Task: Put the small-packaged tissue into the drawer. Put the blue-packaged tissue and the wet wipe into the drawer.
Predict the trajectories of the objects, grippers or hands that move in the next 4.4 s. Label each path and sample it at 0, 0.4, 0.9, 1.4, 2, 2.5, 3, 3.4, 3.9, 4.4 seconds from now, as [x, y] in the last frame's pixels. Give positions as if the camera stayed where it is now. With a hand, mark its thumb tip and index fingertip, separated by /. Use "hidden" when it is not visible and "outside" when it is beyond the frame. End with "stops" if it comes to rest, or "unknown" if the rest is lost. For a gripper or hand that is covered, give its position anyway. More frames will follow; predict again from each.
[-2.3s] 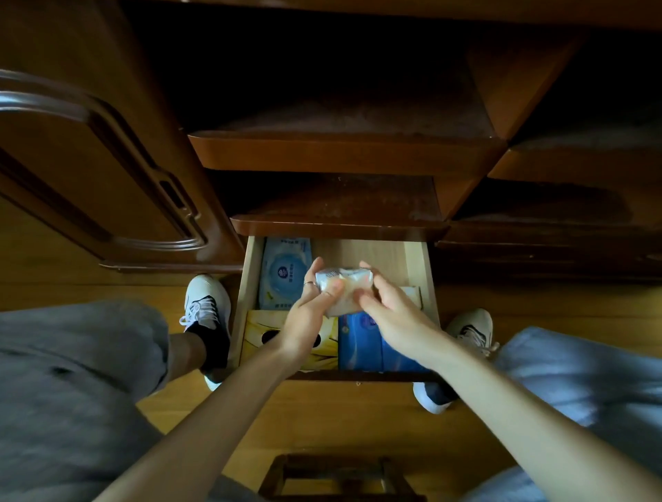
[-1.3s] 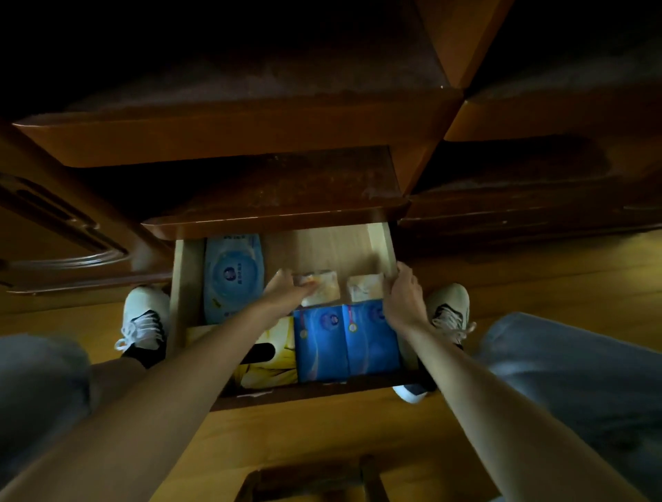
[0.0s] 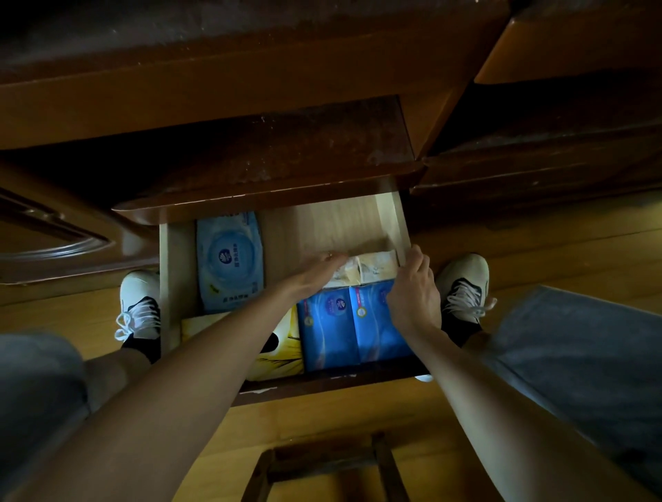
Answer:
left hand: [350, 256]/[353, 270] [367, 259]/[350, 253] [368, 264]/[349, 260] [362, 247]/[357, 245] unknown
right hand: [385, 290]/[411, 246] [390, 282]/[409, 247] [391, 286]/[410, 249] [398, 268]/[425, 231] unknown

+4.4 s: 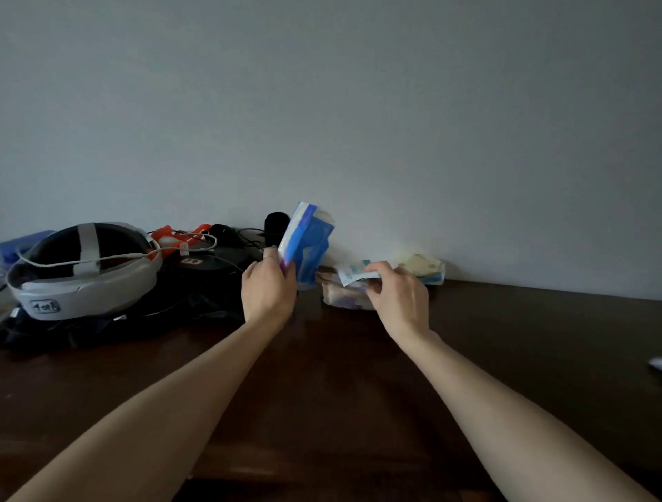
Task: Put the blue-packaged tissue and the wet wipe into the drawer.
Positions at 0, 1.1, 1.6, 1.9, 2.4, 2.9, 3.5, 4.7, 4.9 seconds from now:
soft blue tissue pack: [306, 244] outside outside outside outside outside outside outside outside
white and teal wet wipe packet: [357, 272] outside outside outside outside outside outside outside outside
flat white and orange wipe pack: [345, 294] outside outside outside outside outside outside outside outside
left hand: [289, 258]/[282, 263] outside outside outside outside outside outside outside outside
right hand: [369, 288]/[372, 269] outside outside outside outside outside outside outside outside

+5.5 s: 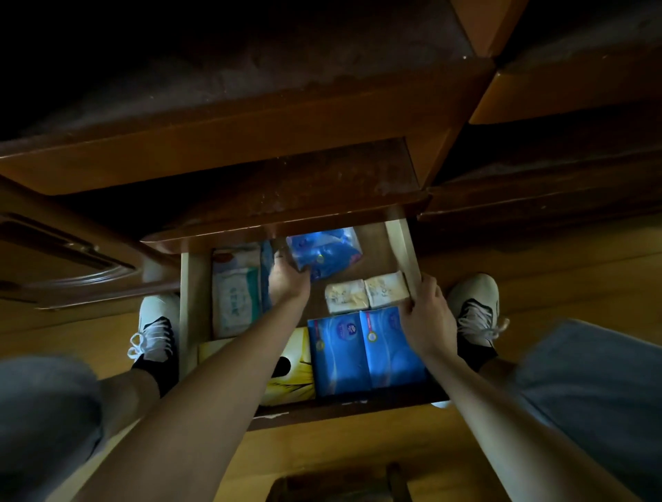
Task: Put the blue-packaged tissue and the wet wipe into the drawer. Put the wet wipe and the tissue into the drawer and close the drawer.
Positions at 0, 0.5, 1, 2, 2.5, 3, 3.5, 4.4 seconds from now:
soft blue tissue pack: [325, 252] [362, 254] stops
left hand: [310, 261]/[287, 250] [330, 267]/[326, 263] [379, 283]/[376, 274] [309, 248]/[317, 234] unknown
right hand: [404, 297]/[418, 279] [407, 294]/[420, 277] [404, 294]/[416, 281] [395, 264]/[398, 244] unknown

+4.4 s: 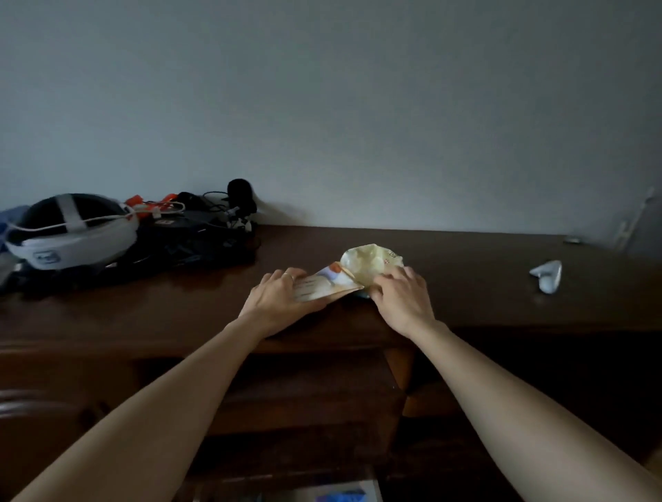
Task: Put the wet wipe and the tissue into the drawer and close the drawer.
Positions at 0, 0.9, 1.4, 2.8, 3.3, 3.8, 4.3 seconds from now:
flat white and orange wipe pack: [321, 285] outside outside outside stops
pale yellow and blue tissue pack: [371, 265] outside outside stops
left hand: [326, 300]/[304, 274] outside outside outside outside outside outside
right hand: [373, 286]/[376, 287] outside outside outside outside outside outside

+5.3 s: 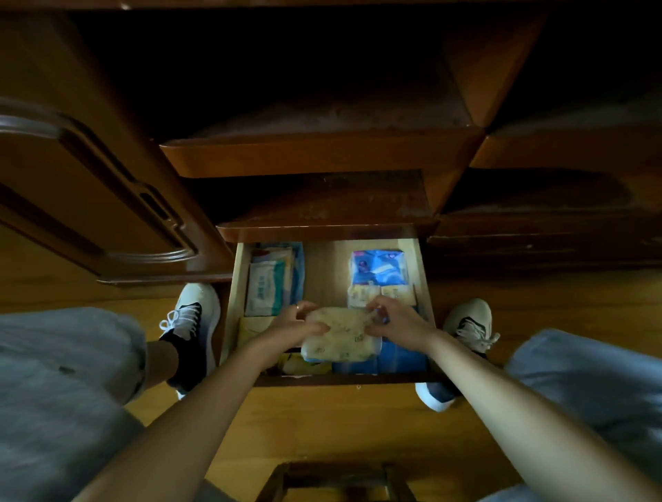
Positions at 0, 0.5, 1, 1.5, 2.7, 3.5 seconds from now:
pale yellow and blue tissue pack: [340, 334] [318, 275] [329, 277] [329, 281] [326, 247] [326, 247]
wooden drawer: [331, 311] [331, 311] [331, 311] [331, 311] [326, 286] [328, 269]
left hand: [332, 328]/[320, 310] [311, 289]/[303, 290] [326, 296]/[303, 272] [320, 296]/[323, 279] [266, 330]/[252, 294] [247, 296]/[265, 297]
right hand: [364, 330]/[364, 312] [372, 278]/[375, 267] [377, 288]/[376, 279] [376, 294]/[373, 284] [371, 328]/[374, 299] [403, 288]/[399, 295]

